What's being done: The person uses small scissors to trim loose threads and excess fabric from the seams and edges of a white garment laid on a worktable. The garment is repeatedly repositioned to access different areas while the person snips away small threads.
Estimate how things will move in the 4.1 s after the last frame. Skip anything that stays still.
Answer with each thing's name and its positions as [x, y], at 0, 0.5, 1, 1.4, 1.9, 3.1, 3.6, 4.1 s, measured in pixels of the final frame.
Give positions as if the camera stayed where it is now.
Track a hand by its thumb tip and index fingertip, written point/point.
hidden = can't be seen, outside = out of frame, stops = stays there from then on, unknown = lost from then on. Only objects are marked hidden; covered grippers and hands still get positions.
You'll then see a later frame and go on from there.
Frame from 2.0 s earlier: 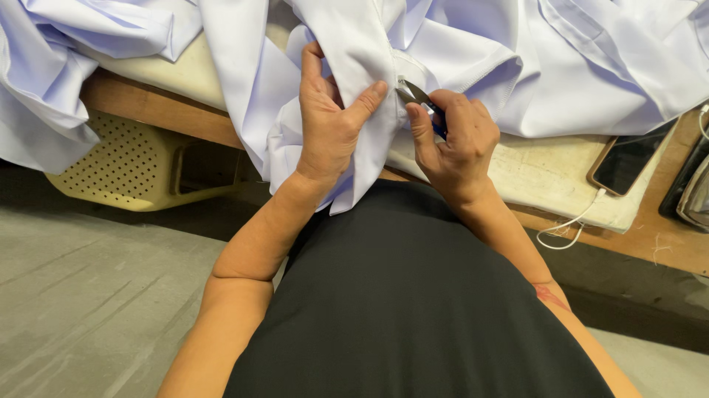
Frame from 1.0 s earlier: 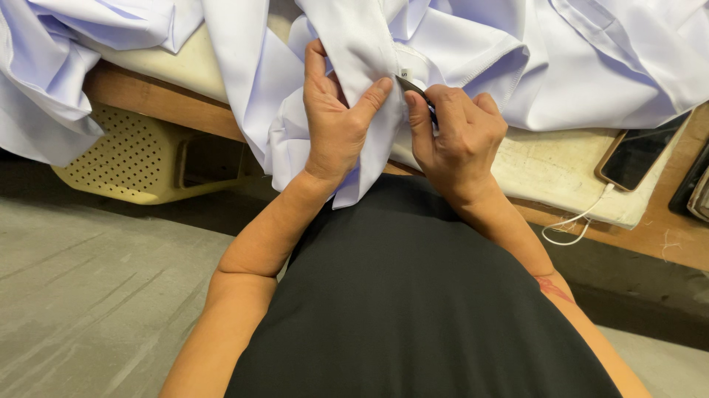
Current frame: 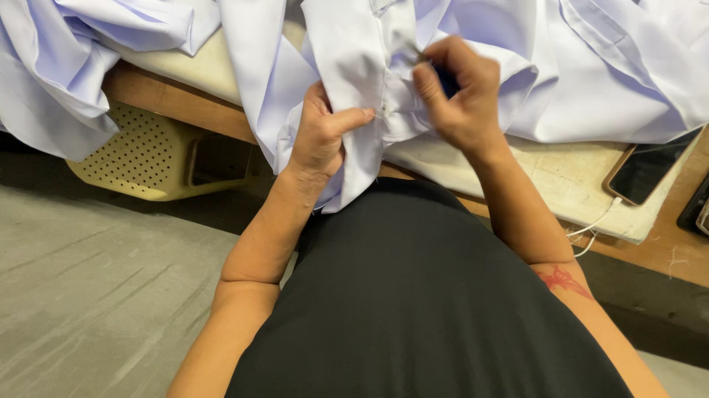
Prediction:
white garment: [399, 66] [399, 62] [405, 64] [413, 59] [403, 80] [459, 31] [467, 51] [431, 52]
blue-handled thread snips: [434, 69] [418, 82] [465, 54] [509, 80] [473, 152] [444, 106] [401, 43] [390, 69]
left hand: [369, 113]/[373, 81] [371, 113]/[377, 89] [357, 113]/[364, 86] [342, 87]/[333, 48] [251, 84]/[246, 69] [356, 60]/outside [364, 69]/[368, 32] [349, 64]/[356, 20]
right hand: [414, 66]/[426, 63] [397, 80]/[408, 84] [439, 56]/[452, 58] [463, 94]/[522, 47] [491, 142]/[486, 129] [456, 107]/[434, 71] [381, 25]/[388, 31] [383, 62]/[388, 76]

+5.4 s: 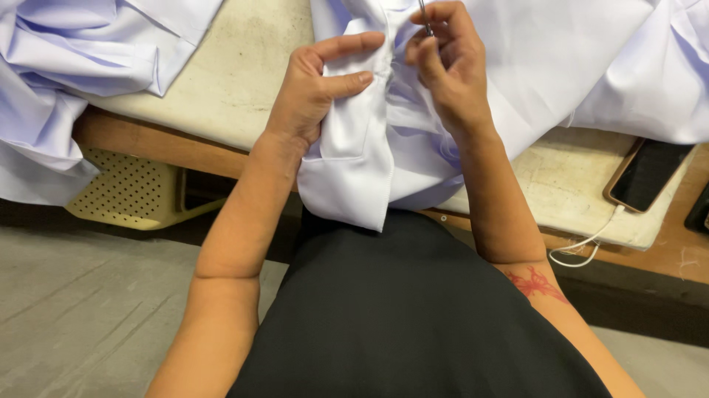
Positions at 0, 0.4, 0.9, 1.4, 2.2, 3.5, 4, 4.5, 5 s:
white garment: [493, 72] [498, 62] [498, 59] [525, 66] [510, 67] [507, 76] [507, 75] [512, 78] [516, 80]
blue-handled thread snips: [428, 24] [426, 75] [433, 71] [430, 74] [426, 79] [423, 75] [415, 79] stops
left hand: [373, 82]/[379, 41] [385, 86]/[390, 42] [385, 81]/[390, 42] [390, 88]/[393, 49] [387, 90]/[389, 51] [384, 89]/[382, 45] [381, 86]/[372, 35] [386, 90]/[381, 40] [386, 90]/[382, 36]
right hand: [418, 42]/[414, 45] [408, 74]/[418, 74] [408, 74]/[419, 71] [451, 50]/[447, 61] [407, 77]/[421, 85] [397, 73]/[412, 64] [403, 77]/[414, 87] [396, 82]/[420, 92] [397, 84]/[422, 89]

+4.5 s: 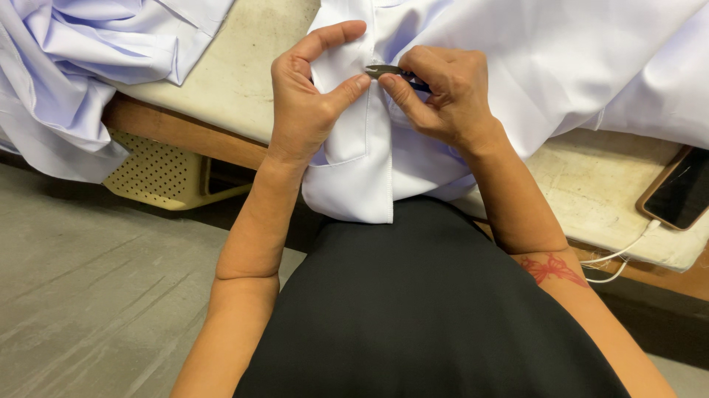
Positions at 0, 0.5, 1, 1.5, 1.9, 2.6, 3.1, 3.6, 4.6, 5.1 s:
white garment: [498, 66] [503, 68] [498, 65] [484, 58] [491, 59] [472, 69] [469, 69] [428, 76] [443, 73] [520, 45]
blue-handled thread snips: [399, 75] [403, 75] [416, 57] [390, 47] [392, 61] [378, 33] [403, 33] [350, 67] [485, 111] [482, 97]
left hand: [371, 82]/[362, 31] [371, 82]/[363, 27] [360, 81]/[354, 21] [345, 72]/[340, 9] [350, 71]/[346, 5] [319, 68]/[329, 15] [337, 71]/[330, 57] [331, 72]/[327, 50] [314, 45]/[323, 30] [334, 43]/outside
right hand: [382, 74]/[407, 84] [382, 76]/[409, 80] [391, 66]/[400, 55] [372, 50]/[387, 44] [365, 57]/[388, 64] [351, 48]/[357, 54] [382, 31]/[391, 44] [350, 70]/[352, 89] [463, 122]/[495, 91] outside

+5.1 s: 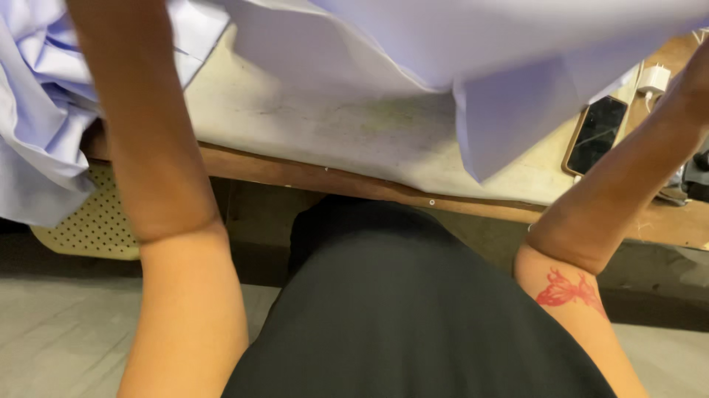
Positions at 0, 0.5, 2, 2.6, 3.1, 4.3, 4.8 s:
white garment: [487, 50] [488, 82] [489, 101] [489, 100] [492, 104] [493, 94] [470, 97]
blue-handled thread snips: [453, 100] [450, 83] [420, 75] [410, 87] [395, 102] [400, 94] [382, 83]
left hand: [307, 40]/outside [348, 121]/[318, 52] [355, 138]/[326, 74] [357, 128]/[349, 84] [372, 113]/[379, 103] [312, 100]/[306, 106] [338, 116]/[329, 122]
right hand: [645, 70]/[644, 48] [436, 84]/[427, 81] [387, 97]/[391, 100] [383, 108]/[392, 108] [383, 118]/[389, 116] [382, 97]/[401, 91] [365, 90]/[381, 82]

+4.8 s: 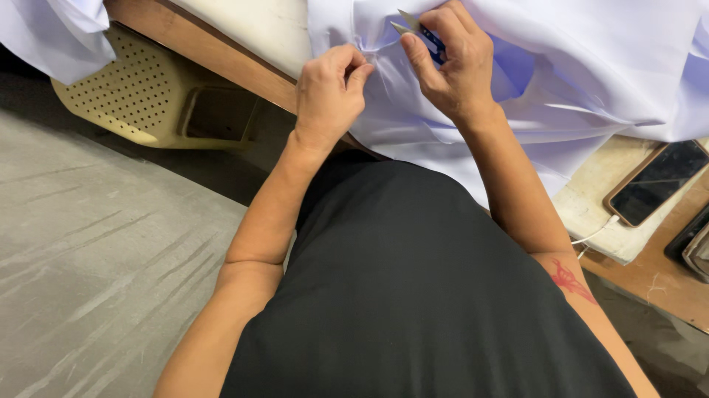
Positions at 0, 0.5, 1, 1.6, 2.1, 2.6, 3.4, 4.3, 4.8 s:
white garment: [510, 77] [507, 75] [508, 73] [524, 74] [533, 72] [540, 72] [528, 72] stops
blue-handled thread snips: [424, 36] [382, 66] [380, 63] [452, 32] [431, 50] [460, 47] [449, 56] [438, 58] [445, 56]
left hand: [369, 63]/[359, 67] [365, 71]/[359, 76] [352, 73]/[348, 77] [384, 77]/[365, 5] [398, 65]/[402, 38] [391, 45]/[386, 40] [392, 46]/[388, 36] [395, 57]/[385, 25] [404, 64]/[386, 32]
right hand: [406, 39]/[424, 35] [377, 69]/[394, 57] [377, 65]/[393, 58] [423, 32]/[440, 26] [424, 54]/[436, 54] [452, 45]/[457, 52] [436, 49]/[442, 63] [420, 59]/[442, 63] [427, 56]/[441, 63]

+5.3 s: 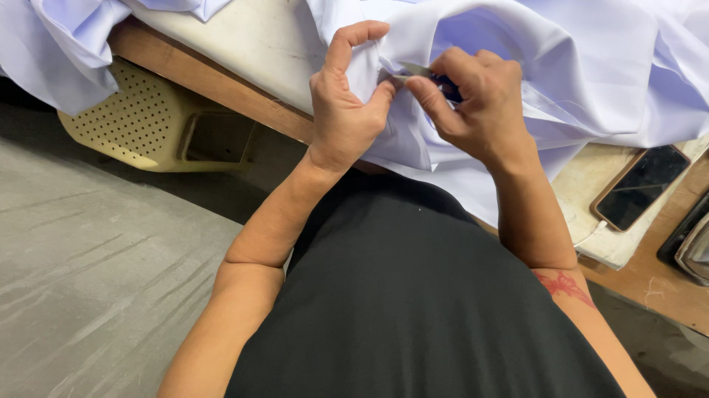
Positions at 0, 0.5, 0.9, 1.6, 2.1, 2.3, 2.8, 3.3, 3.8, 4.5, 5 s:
white garment: [521, 77] [443, 80] [441, 79] [466, 93] [468, 83] [471, 84] [485, 64] [479, 94] [468, 94] [464, 87] [470, 92]
blue-handled thread snips: [430, 80] [504, 49] [553, 32] [514, 33] [514, 76] [505, 97] [484, 108] [545, 79] [501, 105] [486, 111] [502, 113]
left hand: [394, 78]/[385, 33] [299, 70]/outside [281, 7]/outside [361, 74]/[403, 14] [366, 45]/[383, 12] [459, 86]/[436, 67] [454, 103]/[461, 82] [461, 103]/[481, 78] [460, 69]/[450, 74] [455, 72]/[450, 74] [454, 67]/[451, 72]
right hand: [410, 78]/[440, 84] [479, 54]/[515, 35] [543, 24]/[543, 26] [499, 24]/[506, 31] [514, 69]/[518, 65] [496, 76]/[497, 85] [465, 90]/[481, 90] [509, 78]/[504, 90] [487, 91]/[499, 96] [472, 98]/[486, 110] [468, 103]/[494, 90]

